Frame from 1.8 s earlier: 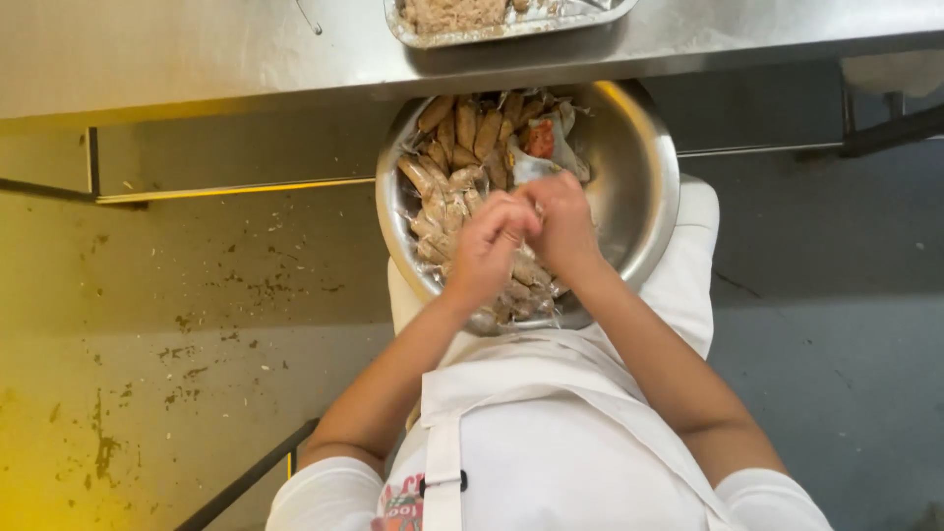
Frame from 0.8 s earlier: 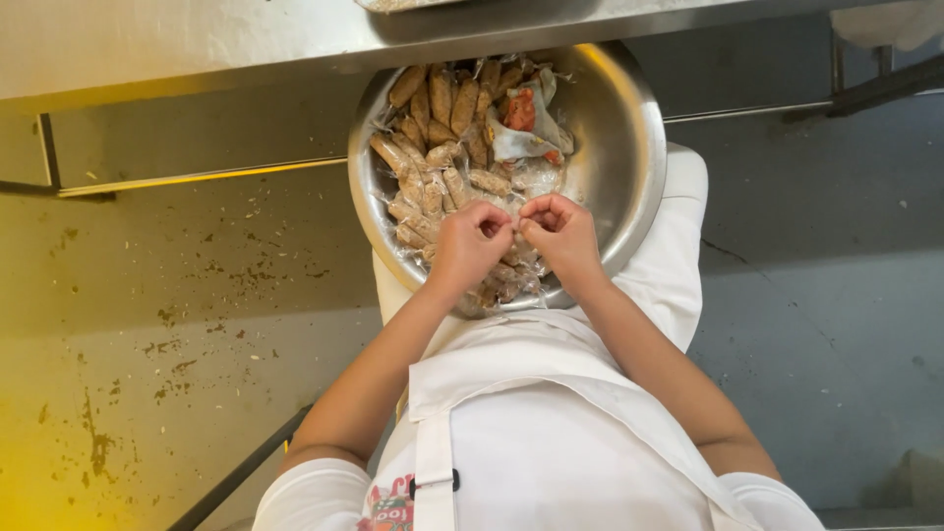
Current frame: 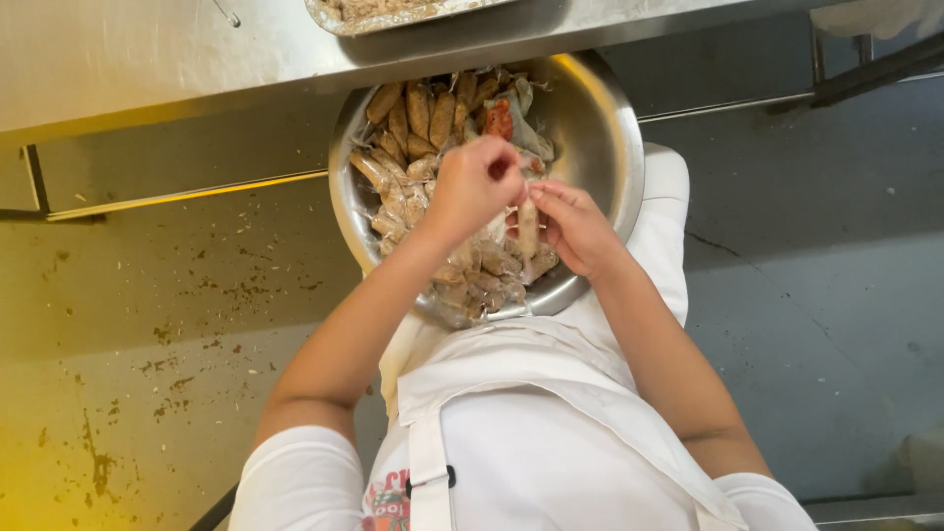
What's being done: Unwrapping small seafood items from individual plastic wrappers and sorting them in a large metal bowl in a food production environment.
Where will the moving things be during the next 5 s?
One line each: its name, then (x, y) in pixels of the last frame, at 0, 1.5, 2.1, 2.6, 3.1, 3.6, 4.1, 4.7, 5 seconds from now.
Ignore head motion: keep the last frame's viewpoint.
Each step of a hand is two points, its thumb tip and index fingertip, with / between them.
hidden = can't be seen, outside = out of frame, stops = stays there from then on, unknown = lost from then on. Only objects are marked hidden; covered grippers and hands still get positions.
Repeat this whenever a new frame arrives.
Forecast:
small plastic-wrapped sausage: hidden (529, 252) (512, 271) (562, 240) (618, 205) (475, 169) (487, 227) (512, 264) (512, 259)
right hand: (525, 193)/(512, 194) (539, 228)/(538, 229) (511, 237)/(502, 251) (518, 231)/(522, 248) (622, 181)/(604, 193) (494, 181)/(497, 179) (506, 210)/(504, 202) (517, 247)/(518, 236) (514, 245)/(509, 230)

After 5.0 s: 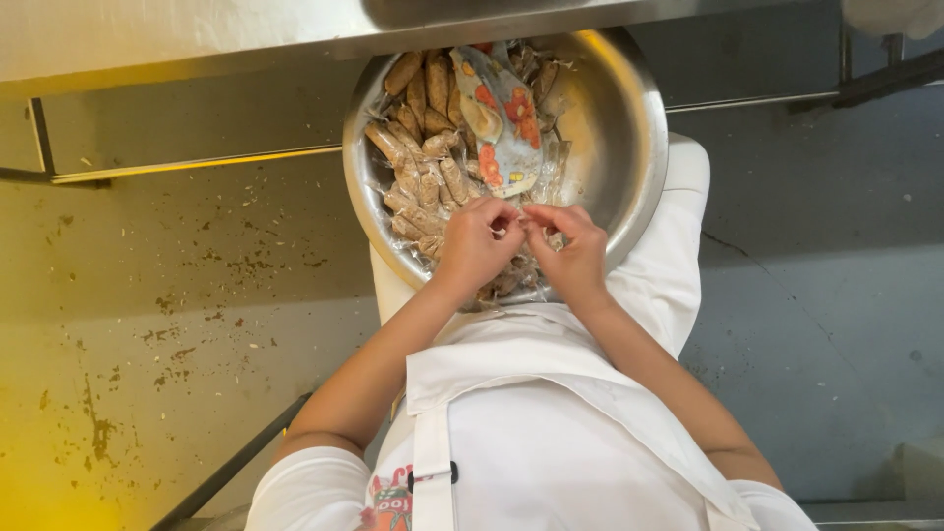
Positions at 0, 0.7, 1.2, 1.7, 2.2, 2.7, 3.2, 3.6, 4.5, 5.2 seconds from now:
floral cloth: (497, 119) (552, 155) (523, 100) (488, 103) stops
small plastic-wrapped sausage: (525, 240) (550, 188) (570, 145) hidden hidden hidden hidden hidden hidden hidden
small plastic-wrapped sausage: hidden hidden hidden (550, 224) (519, 217) (520, 246) (586, 223) (646, 202) (492, 226) (511, 233)
left hand: (521, 223)/(518, 222) (550, 176)/(545, 158) (520, 114)/(508, 83) (428, 32)/outside (527, 187)/(530, 180) (448, 131)/(461, 130) (524, 211)/(517, 207) outside (493, 167)/(503, 178) (505, 218)/(504, 211)
right hand: (528, 227)/(524, 210) (551, 173)/(545, 173) (574, 126)/(562, 126) (544, 196)/(556, 203) (529, 181)/(517, 181) (517, 215)/(506, 227) (528, 210)/(530, 223) (655, 175)/(630, 190) (512, 198)/(511, 188) (513, 210)/(518, 200)

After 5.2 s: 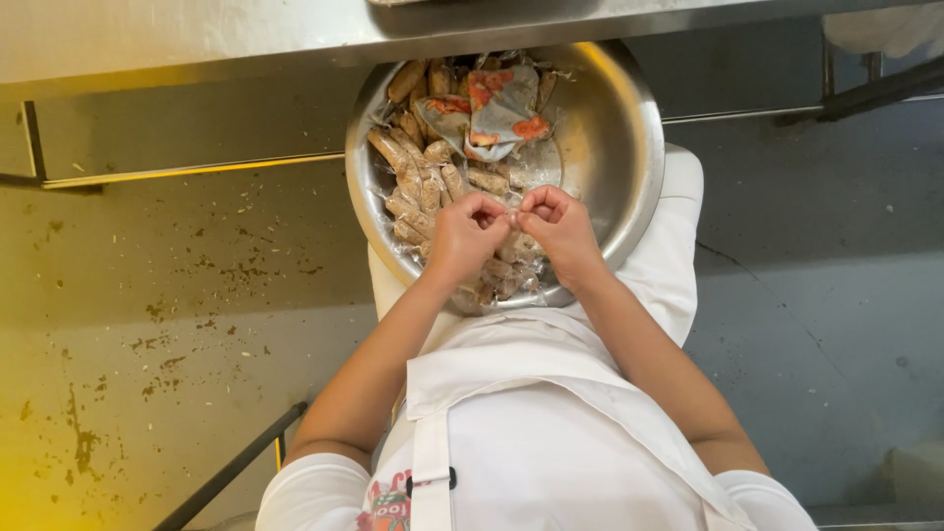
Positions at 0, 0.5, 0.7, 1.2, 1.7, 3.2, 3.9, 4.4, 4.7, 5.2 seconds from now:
floral cloth: (491, 109) (491, 109) (491, 109) (552, 124) (546, 140) (524, 90) stops
small plastic-wrapped sausage: (515, 236) (536, 226) (544, 221) hidden hidden hidden hidden hidden hidden hidden
small plastic-wrapped sausage: hidden hidden hidden hidden hidden (499, 244) (581, 219) (652, 197) (538, 197) (504, 207)
left hand: (509, 221)/(509, 214) (526, 202)/(528, 201) (512, 154)/(514, 145) (550, 158)/(549, 156) (511, 122)/(526, 146) (450, 118)/(469, 152) (486, 219)/(497, 206) outside (500, 176)/(472, 103) (506, 163)/(513, 181)
right hand: (517, 213)/(522, 203) (529, 207)/(520, 204) (545, 188)/(534, 194) (551, 169)/(544, 176) (540, 185)/(532, 192) (497, 197)/(489, 210) (513, 211)/(513, 231) (651, 160)/(632, 173) (538, 177)/(534, 192) (509, 188)/(507, 183)

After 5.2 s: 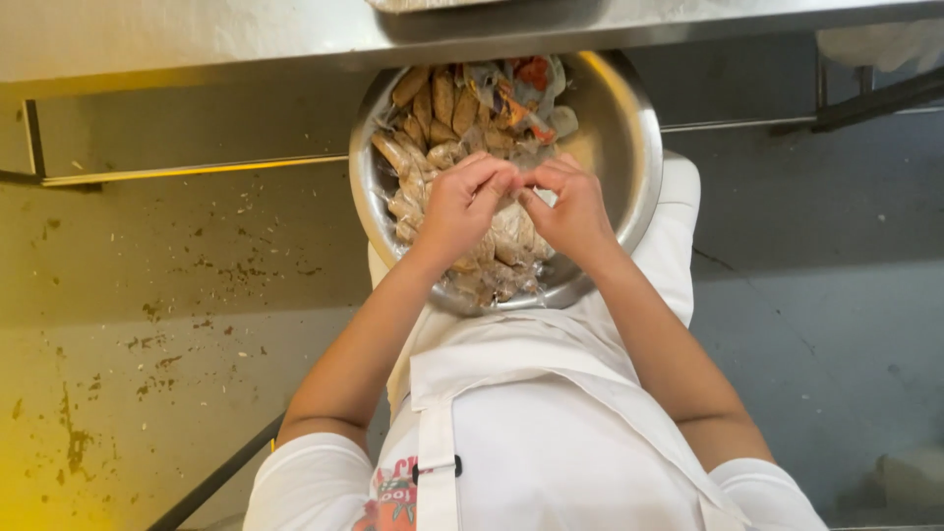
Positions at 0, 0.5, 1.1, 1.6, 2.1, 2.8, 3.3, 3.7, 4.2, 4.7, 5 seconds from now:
floral cloth: (528, 99) (528, 99) (528, 99) (584, 138) (547, 160) (569, 184) (535, 171) (551, 187) stops
small plastic-wrapped sausage: (510, 211) (510, 222) (540, 237) (580, 198) (550, 201) (560, 165) (567, 141) hidden hidden hidden hidden
left hand: (513, 168)/(520, 186) (515, 215)/(510, 212) (538, 210)/(535, 209) (573, 165)/(577, 134) (545, 171)/(539, 152) (555, 178)/(559, 177) (530, 214)/(549, 180) (400, 102)/(408, 77) (418, 194)/(426, 179) (419, 221)/(427, 209) (441, 236)/(450, 224)
right hand: (514, 193)/(513, 188) (522, 204)/(518, 188) (542, 215)/(535, 209) (584, 166)/(573, 169) (550, 181)/(544, 185) (553, 216)/(557, 212) (576, 130)/(568, 124) (478, 145)/(481, 139) (486, 145)/(489, 143) (495, 169)/(486, 148) (472, 161)/(457, 143)

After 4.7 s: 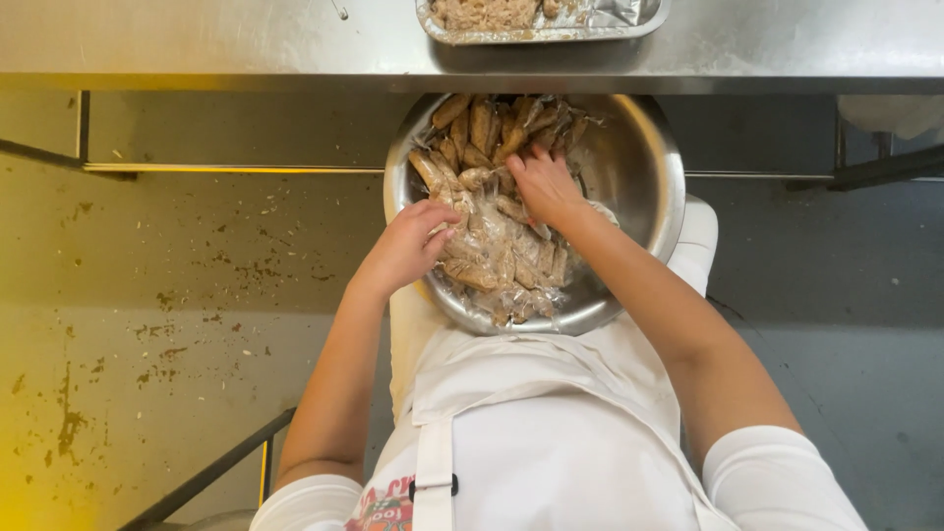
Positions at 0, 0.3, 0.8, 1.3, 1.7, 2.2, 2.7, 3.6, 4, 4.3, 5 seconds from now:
metal safety pin: (339, 9) (339, 9) (339, 9) (339, 9) (339, 9) (339, 9) (339, 9) (349, 1) outside outside outside
small plastic-wrapped sausage: hidden hidden (538, 237) (538, 279) (553, 268) (582, 245) (611, 221) (513, 227) (529, 199) (544, 199) (551, 215)
left hand: (451, 233)/(460, 222) (470, 249)/(479, 238) (522, 203)/(540, 192) (499, 160)/(512, 193) (539, 239)/(565, 207) (568, 187)/(578, 188) (443, 117)/(448, 52) (357, 25)/outside (427, 110)/(434, 111) (538, 182)/(545, 187) (378, 38)/outside
right hand: (523, 192)/(517, 172) (502, 182)/(490, 164) (529, 240)/(527, 230) (536, 243)/(524, 255) (540, 240)/(526, 243) (610, 220)/(596, 232) (610, 210)/(602, 211) (540, 209)/(535, 204) (560, 178)/(557, 180) (565, 182)/(562, 179) (579, 214)/(576, 211)

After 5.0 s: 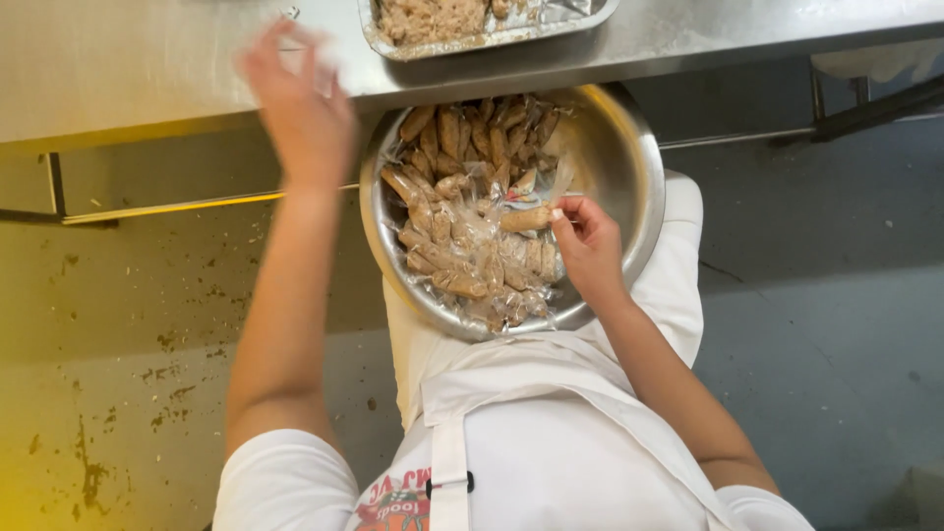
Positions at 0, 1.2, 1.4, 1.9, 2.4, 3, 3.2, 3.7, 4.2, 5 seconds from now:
floral cloth: (528, 199) (528, 199) (573, 209) (594, 240) (557, 170) stops
metal safety pin: (291, 18) hidden hidden hidden (308, 56) stops
small plastic-wrapped sausage: (527, 218) (566, 266) (566, 271) (589, 267) hidden hidden hidden hidden hidden hidden
small plastic-wrapped sausage: hidden hidden hidden hidden hidden (544, 268) (541, 279) (530, 259) (545, 238) (532, 237)
left hand: (323, 66)/(300, 29) (569, 250)/(570, 245) (542, 207)/(546, 188) (606, 239)/(605, 244) (571, 251)/(584, 217) (537, 181)/(553, 198) (507, 158)/(516, 174) (490, 161)/(504, 192) (318, 107)/(298, 76) (456, 118)/(465, 139)
right hand: (554, 213)/(551, 210) (560, 259)/(554, 261) (570, 241)/(560, 237) (596, 251)/(588, 257) (604, 261)/(578, 243) (548, 217)/(529, 221) (551, 240)/(545, 249) (528, 239)/(522, 253) (557, 231)/(546, 231) (556, 202)/(547, 205)

